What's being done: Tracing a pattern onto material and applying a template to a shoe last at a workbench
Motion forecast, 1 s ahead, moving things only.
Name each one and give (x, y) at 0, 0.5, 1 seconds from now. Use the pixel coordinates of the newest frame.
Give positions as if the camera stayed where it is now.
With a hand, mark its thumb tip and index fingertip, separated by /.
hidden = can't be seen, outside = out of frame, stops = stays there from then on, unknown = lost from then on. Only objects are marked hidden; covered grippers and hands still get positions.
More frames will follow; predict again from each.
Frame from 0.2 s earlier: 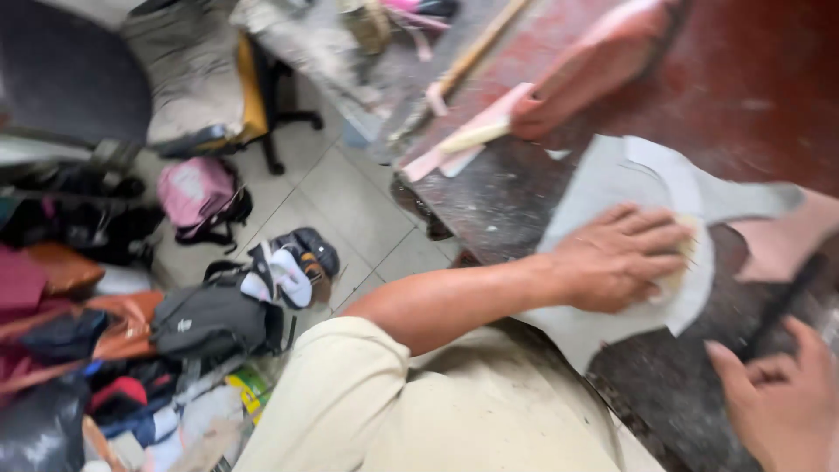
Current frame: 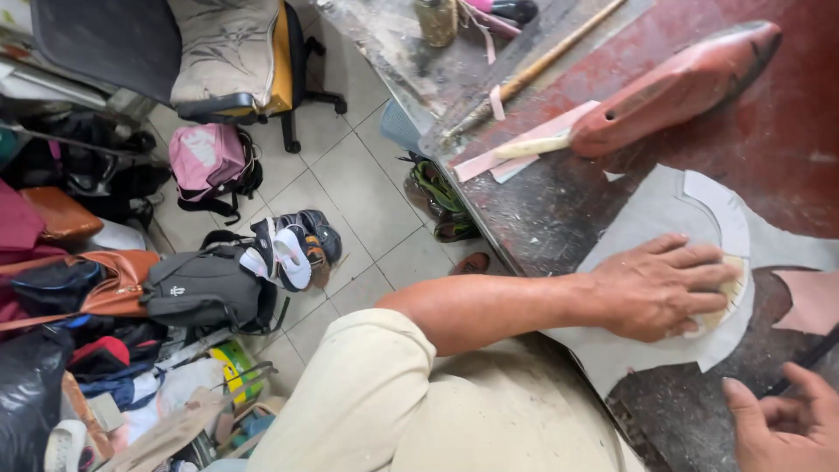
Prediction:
right hand: (731, 376)/(785, 365) (647, 365)/(678, 352) (586, 377)/(615, 356)

